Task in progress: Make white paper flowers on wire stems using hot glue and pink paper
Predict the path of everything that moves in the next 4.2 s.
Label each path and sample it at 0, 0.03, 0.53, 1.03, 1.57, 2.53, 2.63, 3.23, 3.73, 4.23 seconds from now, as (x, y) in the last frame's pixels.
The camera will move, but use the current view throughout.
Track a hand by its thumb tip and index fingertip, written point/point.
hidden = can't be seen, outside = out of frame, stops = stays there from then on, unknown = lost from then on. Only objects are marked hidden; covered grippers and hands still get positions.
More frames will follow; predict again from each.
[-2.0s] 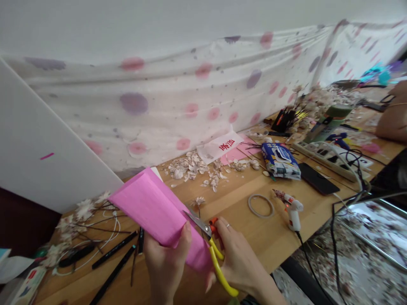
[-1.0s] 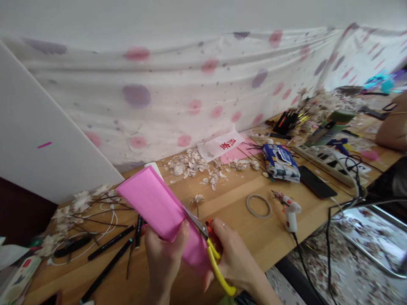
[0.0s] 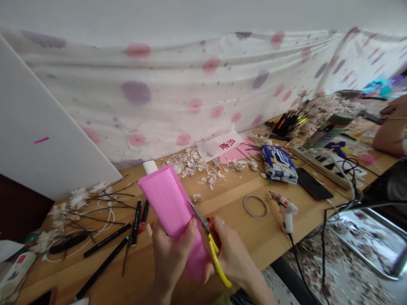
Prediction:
folded pink crepe paper: (176, 219) (178, 219) (187, 218) (184, 217) (195, 241) (176, 213) (177, 213) (180, 210) (177, 211) (183, 214)
scissors with red and yellow handles: (210, 237) (210, 237) (213, 233) (235, 228) (234, 223) (228, 239) stops
left hand: (194, 215)/(184, 213) (195, 215)/(186, 214) (202, 215)/(195, 218) (198, 205)/(192, 208) (183, 214)/(195, 219) (192, 205)/(181, 208) (193, 206)/(183, 209) (198, 203)/(187, 208) (196, 204)/(182, 205) (200, 209)/(190, 212)
right hand: (190, 261)/(213, 240) (190, 262)/(212, 239) (199, 243)/(209, 235) (221, 239)/(220, 230) (209, 221)/(215, 226) (212, 278)/(215, 217) (213, 280)/(216, 215) (222, 273)/(219, 232) (208, 263)/(231, 246) (214, 269)/(226, 240)

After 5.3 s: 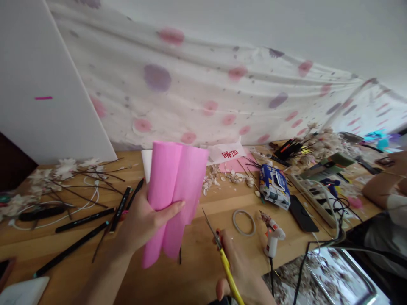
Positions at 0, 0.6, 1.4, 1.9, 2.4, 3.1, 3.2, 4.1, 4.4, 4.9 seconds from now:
folded pink crepe paper: (172, 195) (190, 203) (174, 203) (155, 188) (164, 168) (148, 172) (147, 173) (151, 171) stops
scissors with red and yellow handles: (222, 252) (224, 247) (235, 243) (231, 242) (228, 233) stops
small pink paper strip: hidden hidden (189, 234) (189, 234) (189, 234) (189, 234) (189, 233) (188, 221) (181, 215) (177, 210)
left hand: (185, 199)/(173, 194) (189, 212)/(193, 192) (199, 192)/(192, 188) (174, 160)/(170, 170) (171, 155)/(168, 154) (154, 163)/(148, 159) (154, 162)/(147, 158) (191, 223)/(189, 230) (181, 216)/(181, 222) (178, 211)/(178, 216)
right hand: (217, 295)/(210, 236) (217, 292)/(219, 244) (230, 247)/(235, 240) (231, 245)/(233, 236) (228, 239)/(233, 229) (195, 237)/(194, 238) (196, 237)/(194, 240) (195, 229)/(194, 234) (231, 244)/(231, 234) (230, 243)/(228, 238)

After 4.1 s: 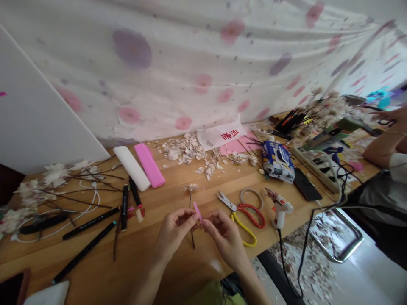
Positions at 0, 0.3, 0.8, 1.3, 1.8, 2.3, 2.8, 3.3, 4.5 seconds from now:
scissors with red and yellow handles: (238, 214) (239, 213) (237, 212) (249, 216) (225, 232) (225, 226) (221, 228) (215, 240) (215, 247)
small pink paper strip: (198, 212) (189, 208) (185, 205) (190, 202) (189, 204) (199, 217) (203, 231) (185, 206) (190, 208)
left hand: (201, 214)/(199, 219) (190, 208)/(191, 214) (186, 206)/(186, 209) (189, 204)/(188, 206) (190, 206)/(190, 208) (202, 221)/(200, 226) (205, 232)/(207, 235) (190, 208)/(187, 212) (196, 213)/(195, 213)
right hand: (206, 218)/(205, 223) (241, 224)/(240, 215) (241, 223)/(237, 218) (251, 216)/(245, 218) (216, 248)/(212, 219) (203, 226)/(210, 207) (211, 237)/(201, 228) (233, 284)/(193, 225) outside/(199, 233)

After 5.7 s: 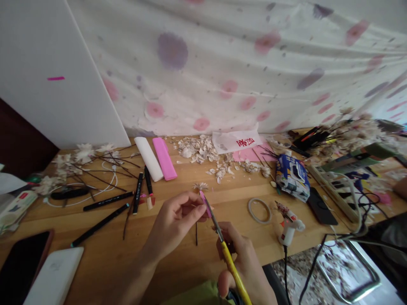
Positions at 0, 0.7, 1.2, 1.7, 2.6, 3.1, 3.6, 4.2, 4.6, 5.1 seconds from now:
scissors with red and yellow handles: (224, 246) (225, 245) (226, 243) (243, 235) (235, 240) (227, 246) (225, 248) (225, 246) (225, 246) (235, 241)
small pink paper strip: (205, 204) (209, 212) (209, 211) (216, 219) (203, 204) (204, 206) stops
left hand: (210, 205)/(210, 210) (210, 211)/(210, 215) (211, 211)/(208, 216) (220, 222)/(219, 230) (207, 204)/(207, 211) (208, 207)/(206, 211) (209, 212)/(206, 215) stops
right hand: (225, 298)/(211, 237) (229, 299)/(211, 233) (224, 286)/(212, 231) (217, 226)/(223, 215) (253, 270)/(213, 222) (233, 303)/(207, 227) (228, 303)/(207, 233) (215, 303)/(207, 228) (226, 304)/(210, 231) (225, 261)/(220, 229)

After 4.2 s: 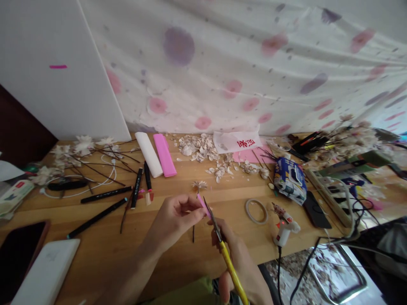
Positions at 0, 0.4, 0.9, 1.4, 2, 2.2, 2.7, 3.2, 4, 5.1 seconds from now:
scissors with red and yellow handles: (223, 244) (222, 244) (233, 240) (237, 231) (226, 243) (226, 242) (227, 242) (229, 242) (228, 243) (230, 215)
small pink paper strip: (203, 204) (204, 205) (203, 206) (201, 201) (211, 203) (213, 205) (212, 205) (212, 206) (210, 207) (199, 201)
left hand: (207, 211)/(204, 213) (209, 211)/(207, 213) (208, 208)/(205, 214) (204, 200)/(203, 205) (212, 203)/(213, 211) (215, 204)/(216, 212) (214, 206)/(215, 212) (214, 208)/(214, 213) (213, 210)/(212, 215) (202, 200)/(201, 208)
right hand: (212, 298)/(205, 226) (222, 299)/(207, 228) (222, 258)/(218, 227) (227, 230)/(230, 217) (223, 270)/(209, 223) (226, 288)/(209, 225) (230, 286)/(211, 226) (235, 291)/(215, 233) (227, 295)/(214, 235) (228, 217)/(232, 212)

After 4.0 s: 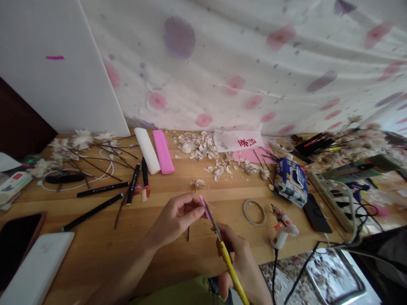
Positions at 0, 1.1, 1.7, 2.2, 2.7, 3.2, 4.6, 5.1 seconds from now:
scissors with red and yellow handles: (222, 243) (227, 215) stops
small pink paper strip: (204, 206) (193, 199) (184, 192) (176, 197) (170, 197) stops
left hand: (207, 210)/(206, 214) (196, 198)/(195, 207) (187, 193)/(185, 198) (178, 199)/(177, 201) (169, 197)/(166, 199) (181, 216)/(181, 216) (196, 209)/(195, 216) (201, 229)/(217, 224)
right hand: (216, 298)/(209, 235) (225, 217)/(229, 211) (228, 218)/(228, 208) unknown

